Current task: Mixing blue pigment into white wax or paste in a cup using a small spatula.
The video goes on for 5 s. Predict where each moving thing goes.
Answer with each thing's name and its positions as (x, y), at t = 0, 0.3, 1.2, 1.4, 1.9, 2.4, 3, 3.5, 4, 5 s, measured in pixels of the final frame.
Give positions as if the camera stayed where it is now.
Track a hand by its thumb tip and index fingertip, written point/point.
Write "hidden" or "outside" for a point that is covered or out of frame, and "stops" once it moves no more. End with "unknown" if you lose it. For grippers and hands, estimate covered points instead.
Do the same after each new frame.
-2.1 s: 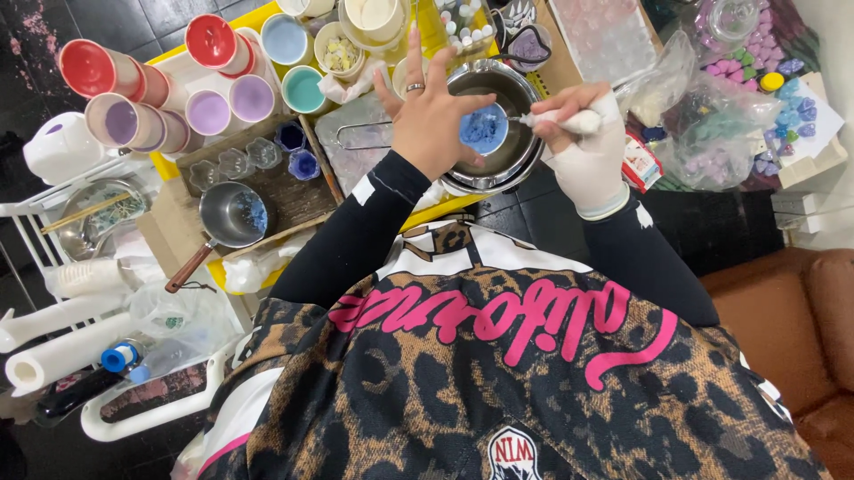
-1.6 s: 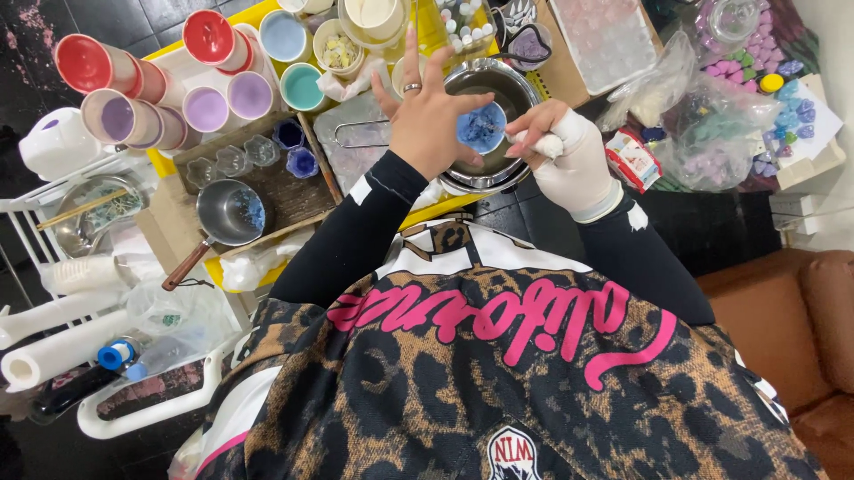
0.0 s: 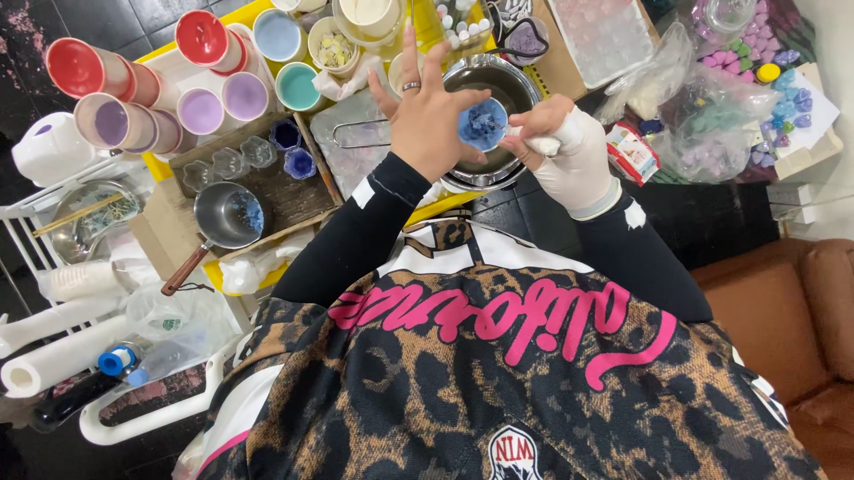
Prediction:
paper cup of blue wax: (483, 124) (483, 125) (484, 128) (485, 130) (485, 125) (485, 127) (487, 128) (483, 130) (481, 126) (456, 136)
small white-handled metal spatula: (527, 139) (531, 136) (512, 121) (512, 113) (502, 142) (511, 141) (531, 128) (541, 122) (557, 119) (556, 125)
left hand: (476, 165)/(487, 100) (483, 165)/(485, 103) (490, 163)/(485, 108) (492, 166)/(481, 117) (479, 151)/(487, 106) (491, 154)/(486, 111) (486, 163)/(484, 106) (479, 159)/(470, 116) (480, 153)/(472, 102) (468, 168)/(443, 110)
right hand: (504, 143)/(523, 133) (506, 141)/(523, 127) (487, 118)/(508, 116) (488, 105)/(513, 104) (477, 144)/(497, 137) (496, 152)/(507, 137) (510, 134)/(532, 123) (527, 127)/(551, 115) (554, 118)/(586, 108) (566, 120)/(601, 109)

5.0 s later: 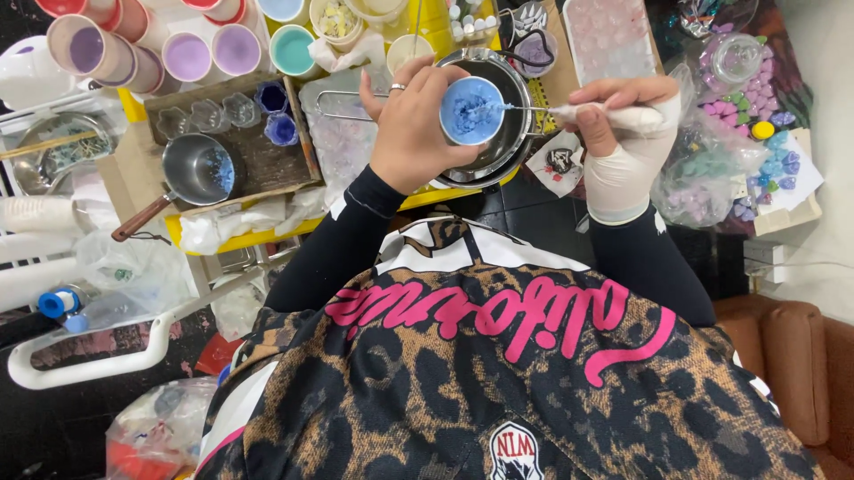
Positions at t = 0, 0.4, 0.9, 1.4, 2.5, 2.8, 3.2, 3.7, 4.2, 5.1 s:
paper cup of blue wax: (471, 112) (456, 109) (354, 138) (263, 160) (238, 158) (239, 160) (240, 162) stops
small white-handled metal spatula: (571, 113) (557, 103) (431, 129) (362, 127) (347, 124) (349, 121) (351, 120) (336, 127) (351, 124) (349, 121)
left hand: (477, 147)/(462, 82) (464, 147)/(444, 78) (374, 167)/(335, 109) (292, 179)/(243, 142) (261, 175)/(215, 139) (263, 176)/(217, 141) stops
right hand: (582, 110)/(618, 105) (572, 92)/(604, 92) (434, 125)/(463, 106) (371, 106)/(383, 108) (343, 114)/(358, 107) (344, 114)/(359, 106) (346, 115)/(361, 106) (327, 137)/(339, 119) (351, 125)/(376, 101) (351, 124)/(373, 97)

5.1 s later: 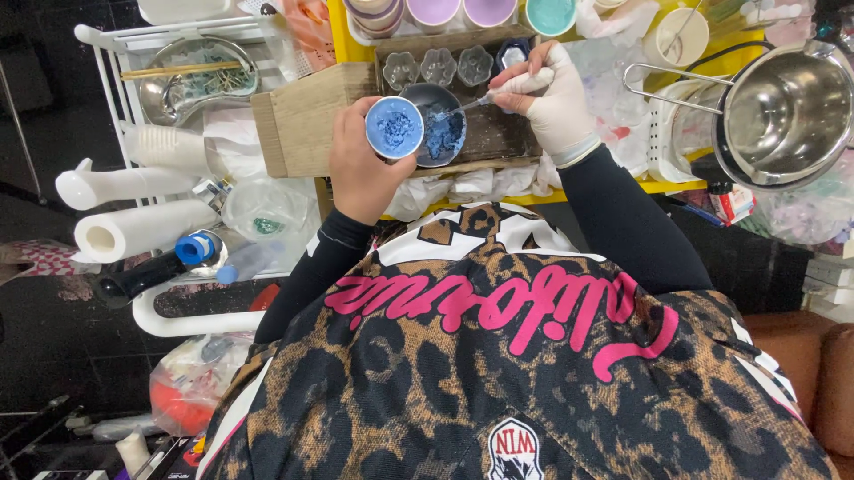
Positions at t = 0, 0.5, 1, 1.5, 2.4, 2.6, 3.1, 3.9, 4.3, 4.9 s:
small white-handled metal spatula: (498, 93) (511, 87) (500, 92) (503, 98) (507, 102) (514, 100) (520, 105) (516, 115) (506, 118) (520, 114)
right hand: (499, 97)/(533, 69) (517, 86)/(554, 61) (512, 80)/(533, 57) (508, 83)/(527, 77) (516, 99)/(545, 80) (523, 97)/(551, 77) (533, 100)/(559, 82) (525, 101)/(543, 98) (523, 89)/(528, 99) (537, 81)/(544, 96)

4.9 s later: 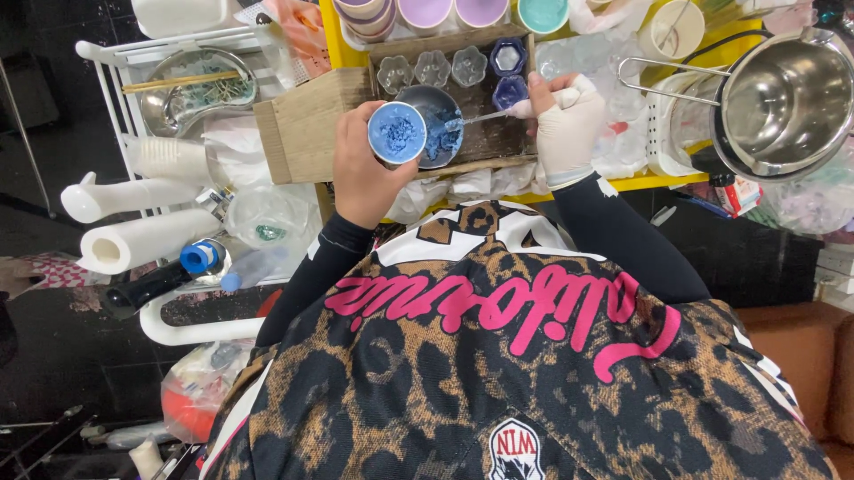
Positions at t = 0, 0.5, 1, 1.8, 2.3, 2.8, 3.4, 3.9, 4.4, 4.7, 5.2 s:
paper cup of blue wax: (398, 132) (396, 133) (398, 132) (409, 140) (418, 141) (420, 139) (412, 139) (388, 132) (386, 142) stops
small white-handled metal spatula: (518, 111) (525, 111) (536, 112) (533, 124) (528, 128) (524, 128) (522, 126) (508, 117) (455, 87) (453, 79) (438, 79)
left hand: (413, 150)/(382, 107) (412, 152)/(381, 107) (413, 151)/(384, 106) (442, 160)/(402, 99) (444, 157)/(412, 108) (443, 156)/(416, 98) (439, 152)/(397, 100) (411, 145)/(354, 80) (414, 155)/(354, 94) (411, 156)/(354, 99) (414, 158)/(359, 100)
right hand: (534, 77)/(542, 92) (543, 78)/(551, 92) (553, 78)/(562, 93) (563, 95)/(569, 109) (552, 102)/(559, 113) (547, 103)/(552, 116) (548, 104)/(553, 115) (517, 118)/(545, 93) (457, 82)/(480, 49) (453, 75)/(465, 32) (442, 73)/(448, 33)

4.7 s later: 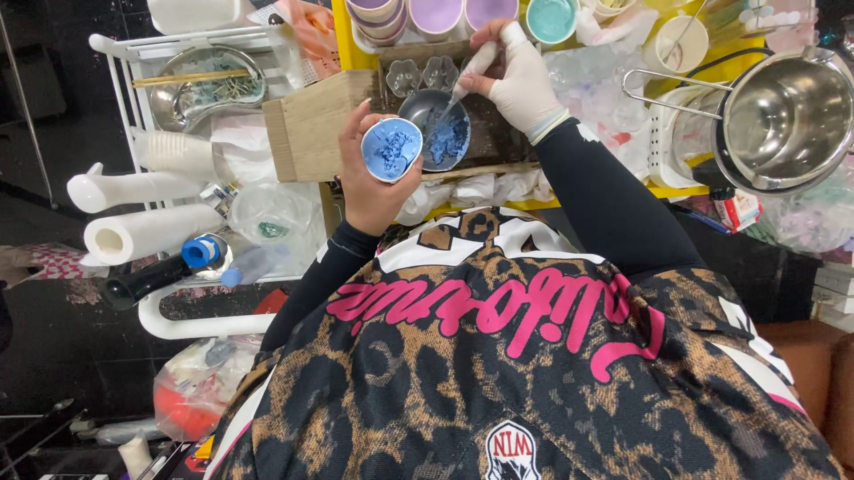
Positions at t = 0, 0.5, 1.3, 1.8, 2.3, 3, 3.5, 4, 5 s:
paper cup of blue wax: (391, 149) (393, 150) (408, 149) (446, 150) (443, 167) (445, 169) (445, 166) (431, 160) (413, 157)
left hand: (418, 161)/(365, 103) (421, 163)/(369, 105) (442, 164)/(383, 108) (469, 200)/(406, 117) (468, 211)/(444, 117) (469, 211)/(440, 117) (463, 219)/(427, 108) (451, 178)/(409, 115) (436, 177)/(383, 115)
right hand: (462, 83)/(476, 42) (451, 81)/(458, 42) (462, 155)/(458, 79) (429, 189)/(438, 120) (433, 188)/(434, 146) (432, 190)/(432, 158) (426, 201)/(425, 146) (424, 202)/(423, 119) (445, 161)/(429, 120)

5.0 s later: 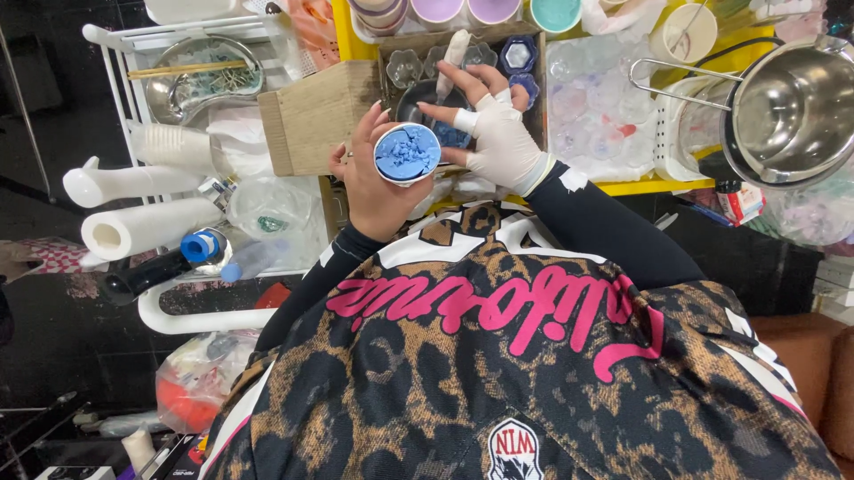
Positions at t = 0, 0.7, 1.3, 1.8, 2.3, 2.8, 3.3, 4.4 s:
paper cup of blue wax: (407, 153) (405, 153) (416, 156) (421, 158) (407, 146) (401, 150) (401, 153) (414, 137)
small white-handled metal spatula: (446, 83) (446, 83) (446, 83) (446, 83) (446, 83) (446, 83) (439, 85) (464, 96)
left hand: (432, 173)/(376, 111) (433, 172)/(372, 110) (442, 181)/(376, 105) (453, 182)/(386, 110) (440, 159)/(384, 117) (436, 159)/(393, 123) (434, 158)/(392, 127) (440, 166)/(409, 105)
right hand: (440, 157)/(423, 115) (443, 149)/(445, 132) (445, 200)/(434, 117) (434, 196)/(424, 133) (419, 190)/(421, 126) (447, 178)/(439, 93) (452, 59)/(458, 2) (466, 100)/(479, 62)

